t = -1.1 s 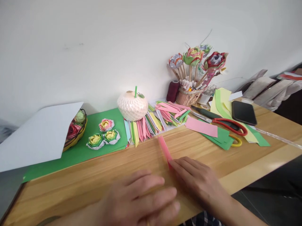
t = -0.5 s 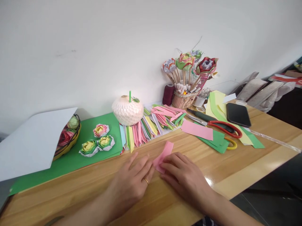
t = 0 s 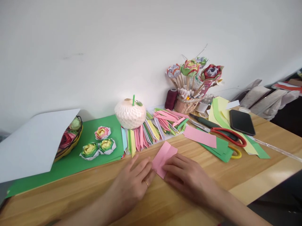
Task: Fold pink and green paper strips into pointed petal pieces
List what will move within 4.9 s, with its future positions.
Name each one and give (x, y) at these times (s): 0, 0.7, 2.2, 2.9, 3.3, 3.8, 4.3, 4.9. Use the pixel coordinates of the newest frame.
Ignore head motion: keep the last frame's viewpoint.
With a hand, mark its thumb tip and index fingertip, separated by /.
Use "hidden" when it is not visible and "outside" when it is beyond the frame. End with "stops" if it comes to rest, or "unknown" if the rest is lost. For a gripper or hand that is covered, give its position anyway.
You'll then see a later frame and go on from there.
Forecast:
pink paper strip: (164, 159) (162, 157) (161, 155) (161, 161) (165, 174) (164, 176) stops
left hand: (151, 180)/(156, 170) (148, 176)/(155, 166) (151, 178)/(157, 169) (147, 168)/(152, 161) (148, 170)/(154, 162) (146, 170)/(154, 162) (146, 170)/(154, 162) (143, 169)/(154, 162)
right hand: (165, 174)/(164, 174) (165, 170)/(159, 170) (162, 164)/(164, 168) (162, 182)/(156, 170) (160, 156)/(162, 158) (159, 155)/(159, 159) (159, 163)/(159, 166) (160, 163)/(159, 166)

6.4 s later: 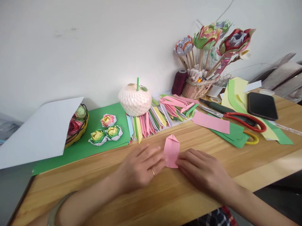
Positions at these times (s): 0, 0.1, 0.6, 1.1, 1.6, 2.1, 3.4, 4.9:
pink paper strip: (171, 152) (169, 152) (167, 151) (167, 150) (167, 150) (170, 151) (168, 170) (168, 172)
left hand: (159, 164)/(167, 161) (162, 169)/(165, 167) (161, 168)/(165, 166) (162, 167)/(162, 171) (163, 168)/(163, 168) (163, 167)/(163, 164) (157, 158)/(159, 158) (153, 160)/(161, 155)
right hand: (181, 165)/(177, 167) (179, 164)/(176, 168) (173, 159)/(175, 165) (173, 156)/(176, 162) (173, 157)/(177, 162) (180, 164)/(172, 166) (169, 149)/(169, 155) (167, 158)/(165, 159)

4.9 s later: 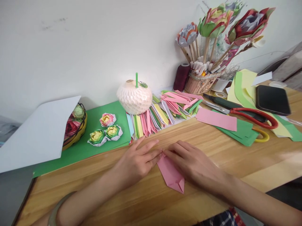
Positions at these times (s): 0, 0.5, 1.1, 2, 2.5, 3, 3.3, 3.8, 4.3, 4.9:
pink paper strip: (171, 173) (173, 158) (169, 151) (168, 148) stops
left hand: (155, 160)/(163, 155) (153, 159)/(159, 153) (160, 157)/(161, 158) (160, 151)/(161, 156) (159, 149)/(161, 156) (159, 150)/(159, 155) (159, 150)/(159, 155) (159, 149)/(159, 153) (156, 154)/(162, 150) (166, 156)/(171, 154)
right hand: (169, 158)/(167, 158) (197, 161)/(188, 157) (182, 152)/(180, 152) (181, 147)/(181, 154) (181, 145)/(180, 151) (180, 146)/(179, 149) (180, 145)/(180, 150) (180, 146)/(181, 152) (183, 144)/(182, 149) (178, 147)/(180, 151)

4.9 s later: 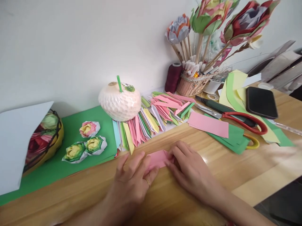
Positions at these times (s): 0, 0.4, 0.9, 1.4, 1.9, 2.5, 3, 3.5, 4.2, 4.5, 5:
pink paper strip: (157, 160) (157, 161) (154, 163) (150, 182) (147, 174) (152, 170) (154, 169) (154, 167) (154, 164) stops
left hand: (155, 172)/(160, 167) (143, 178)/(153, 173) (133, 176)/(147, 175) (143, 175)/(148, 161) (139, 171)/(148, 175) (140, 170)/(144, 171) (146, 177)/(148, 169) (143, 171)/(145, 171) (142, 167)/(145, 173) (143, 166)/(145, 171) (144, 163)/(144, 170)
right hand: (168, 159)/(170, 162) (163, 162)/(170, 161) (171, 158)/(170, 163) outside (157, 171)/(151, 166) (166, 171)/(160, 167) (168, 167)/(164, 166) (168, 169)/(164, 168) (165, 162)/(167, 169) (164, 159)/(167, 167) (163, 158)/(167, 166)

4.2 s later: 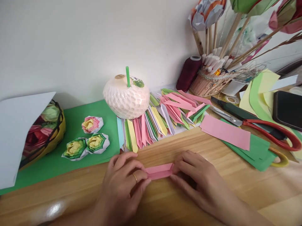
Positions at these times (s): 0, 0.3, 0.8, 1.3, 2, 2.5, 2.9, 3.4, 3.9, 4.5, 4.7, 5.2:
pink paper strip: (159, 171) (159, 170) (159, 169) (161, 170) (160, 174) (161, 176) (154, 176) (153, 178) (152, 176) (153, 178) (151, 183) (154, 176)
left hand: (147, 173)/(149, 181) (147, 173)/(149, 178) (149, 170)/(148, 177) (148, 181)/(159, 176) (149, 195)/(158, 177) (155, 200)/(158, 177) (150, 197)/(152, 176) (144, 189)/(151, 177) (136, 185)/(146, 174) (145, 188)/(149, 178) (151, 185)/(151, 180) (145, 172)/(149, 174)
right hand: (173, 172)/(174, 179) (172, 168)/(174, 177) (170, 166)/(174, 175) (171, 166)/(175, 175) (170, 167)/(175, 174) (189, 175)/(178, 164) (164, 200)/(156, 173) (162, 207)/(155, 174) (161, 210)/(152, 179) (159, 205)/(153, 177) (161, 198)/(152, 177) (164, 168)/(167, 173)

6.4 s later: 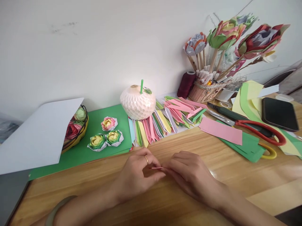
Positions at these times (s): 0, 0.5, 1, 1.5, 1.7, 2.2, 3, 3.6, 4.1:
pink paper strip: (159, 168) (165, 165) (172, 165) (176, 134) (171, 119) (165, 122) stops
pink paper strip: (221, 131) (221, 131) (221, 131) (221, 131) (221, 131) (217, 132) (217, 133) (235, 136) (167, 164)
left hand: (163, 169)/(160, 170) (157, 161)/(159, 167) (156, 163)/(157, 166) (145, 150)/(148, 157) (148, 156)/(151, 161) (151, 159)/(154, 166) (152, 165)/(158, 170) (152, 167)/(158, 170) (161, 176)/(164, 170)
right hand: (165, 167)/(164, 173) (173, 163)/(178, 172) (187, 165)/(187, 172) (190, 138)/(189, 147) (180, 126)/(178, 122) (222, 136)/(219, 131) (225, 137)/(217, 135) (244, 136)/(242, 134) (178, 177)/(168, 173)

